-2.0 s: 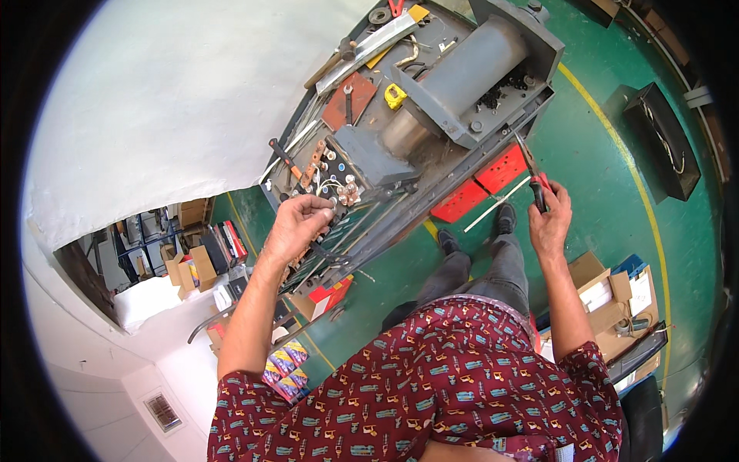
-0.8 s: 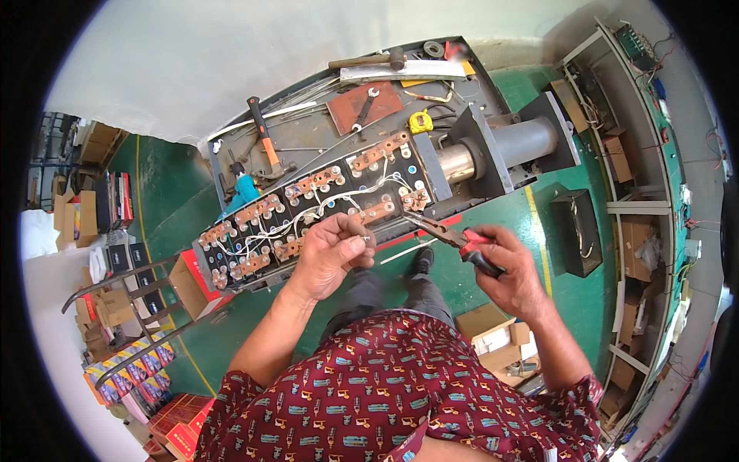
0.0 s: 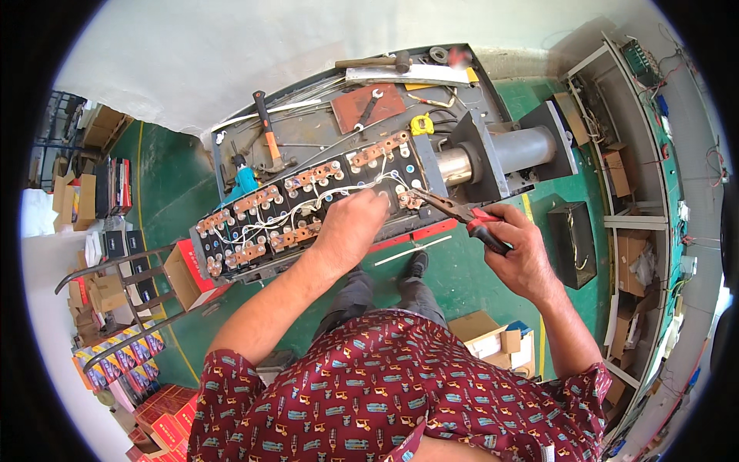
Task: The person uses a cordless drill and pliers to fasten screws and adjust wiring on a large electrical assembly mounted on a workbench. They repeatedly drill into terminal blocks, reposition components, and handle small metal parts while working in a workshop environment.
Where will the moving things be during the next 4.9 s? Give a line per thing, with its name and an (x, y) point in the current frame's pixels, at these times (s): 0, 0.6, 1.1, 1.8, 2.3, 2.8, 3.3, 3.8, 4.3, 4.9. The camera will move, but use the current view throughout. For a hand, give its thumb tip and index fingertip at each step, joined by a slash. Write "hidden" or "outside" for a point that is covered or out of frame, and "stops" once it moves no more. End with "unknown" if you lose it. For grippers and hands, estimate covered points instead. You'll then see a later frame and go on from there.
red and black long-nose pliers: (466, 216) (435, 209) (425, 188) (402, 189) (396, 195) (396, 199) (398, 197) (403, 195) (414, 176) (418, 258)
left hand: (382, 216)/(383, 202) (368, 266)/(366, 261) (361, 272)/(361, 266) (361, 278)/(361, 272) (363, 282)/(362, 276) (375, 276)/(374, 270) (370, 280)/(370, 274) (373, 286)/(376, 278) (344, 264)/(345, 260) (392, 283)/(388, 287)
right hand: (492, 248)/(480, 227) (480, 222)/(467, 207) (474, 197)/(464, 184) (449, 199)/(443, 187) (443, 202)/(439, 191) (434, 208)/(433, 192) (436, 210)/(438, 197) (437, 212)/(442, 199) (445, 206)/(440, 185) (398, 292)/(397, 279)

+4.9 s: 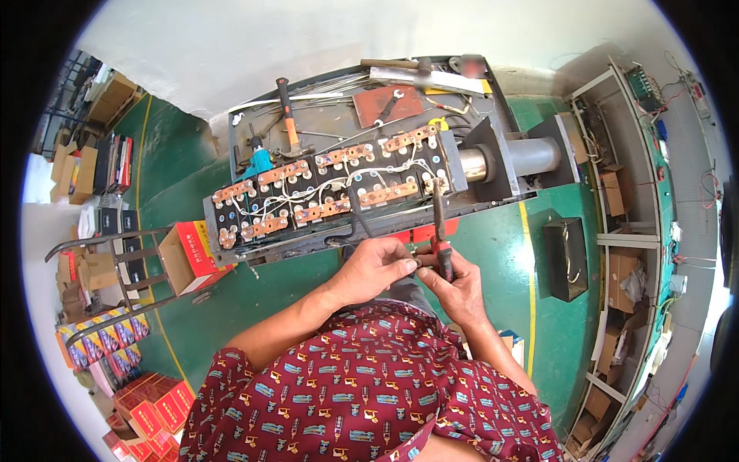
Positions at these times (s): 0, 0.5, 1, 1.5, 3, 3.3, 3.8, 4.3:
red and black long-nose pliers: (441, 240) (436, 232) (460, 234) (456, 227) (481, 230) (482, 233) (495, 236) (506, 268)
small metal screw: (417, 263) (406, 260) (435, 258) (434, 249) hidden hidden hidden hidden
left hand: (416, 263)/(409, 268) (401, 263)/(405, 255) (426, 260)/(427, 254) (433, 255)/(432, 241) (403, 193)/(405, 187) (402, 196)/(405, 186) (407, 197)/(407, 185) (253, 171)/(252, 153)
right hand: (420, 272)/(420, 260) (420, 266)/(419, 259) (437, 260)/(434, 254) (438, 259)/(434, 250) (463, 258)/(460, 250) (467, 261)/(463, 253) (478, 258)/(473, 253) (489, 279)/(489, 272)

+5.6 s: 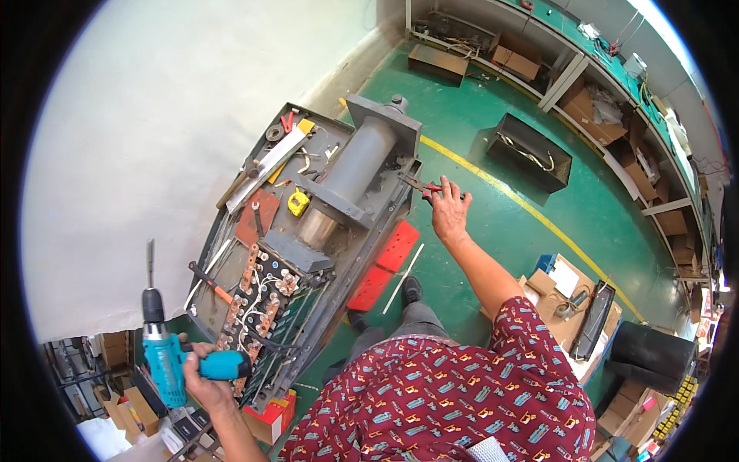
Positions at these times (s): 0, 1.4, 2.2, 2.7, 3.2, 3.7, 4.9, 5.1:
red and black long-nose pliers: (427, 188) (312, 362) (301, 335) (293, 334) stops
teal cordless drill: (165, 360) (219, 344) (189, 322) (184, 311) stops
left hand: (187, 354)/(180, 334) (259, 345)/(242, 324) (209, 339)/(199, 326) (201, 332)/(189, 318) (199, 330)/(188, 331) (200, 332)/(189, 334) (206, 337)/(192, 329) (203, 334)/(191, 326)
right hand: (436, 201)/(436, 194) (341, 382)/(330, 386) (309, 353)/(299, 346) (299, 351)/(289, 346) (295, 355)/(290, 353) stops

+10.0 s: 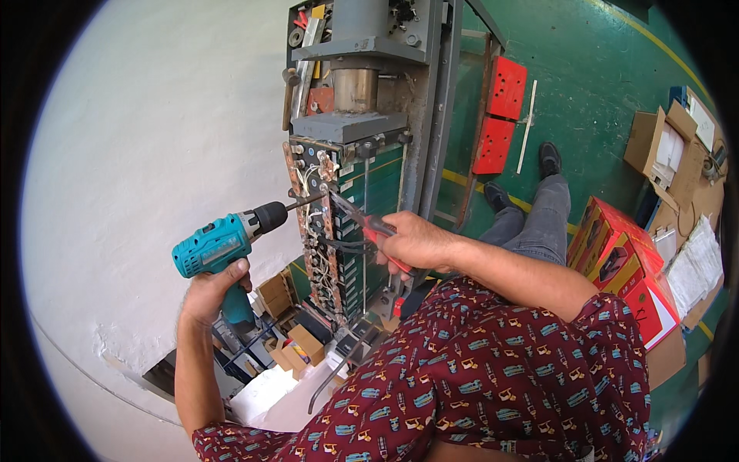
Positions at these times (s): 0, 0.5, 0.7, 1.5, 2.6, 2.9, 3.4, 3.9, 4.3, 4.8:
red and black long-nose pliers: (371, 226) (368, 250) (330, 276) (321, 291) (311, 291) (310, 290) (377, 234) (364, 230) stops
teal cordless drill: (217, 245) (224, 244) (231, 237) (238, 240) (224, 247) (223, 246) (220, 247) stops
left hand: (247, 263)/(243, 253) (256, 270)/(254, 250) (261, 271)/(260, 242) (267, 277)/(264, 241) (256, 278)/(249, 243) (253, 279)/(248, 242) (246, 261)/(245, 245) stops
right hand: (379, 247)/(375, 247) (392, 272)/(382, 272) (364, 298)/(356, 297) (353, 309)/(342, 305) (344, 313)/(324, 307) (343, 309)/(324, 308) (390, 261)/(383, 257) (367, 250)/(369, 254) (371, 253)/(373, 255) (377, 251)/(375, 249)

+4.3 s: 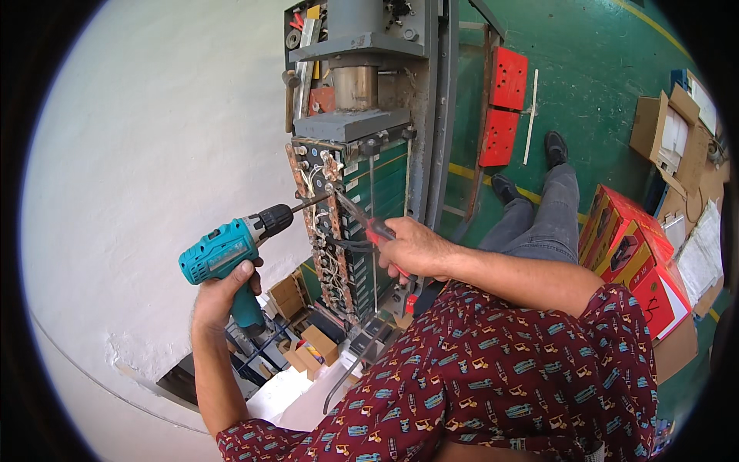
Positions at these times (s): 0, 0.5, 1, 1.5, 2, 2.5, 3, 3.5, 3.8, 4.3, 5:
red and black long-nose pliers: (373, 228) (375, 226) (378, 222) (379, 223) (384, 219) (401, 206) (606, 138) (662, 141) (664, 68) hidden outside
teal cordless drill: (225, 252) (224, 249) (221, 246) (225, 251) (234, 244) (244, 250) (368, 272) (477, 179) (484, 50) hidden outside
left hand: (253, 266)/(249, 248) (251, 264)/(248, 253) (250, 262)/(247, 253) (257, 267)/(253, 257) (266, 263)/(265, 257) (271, 266)/(273, 253) (398, 281)/(393, 258) (505, 204)/(492, 168) (529, 58)/(498, 32) unknown
right hand: (379, 251)/(381, 253) (385, 249)/(383, 247) (391, 243)/(389, 244) (390, 246)/(389, 245) (403, 242)/(390, 235) (423, 224)/(412, 217) (605, 157)/(604, 151) (656, 155)/(654, 149) (662, 77)/(659, 72) unknown

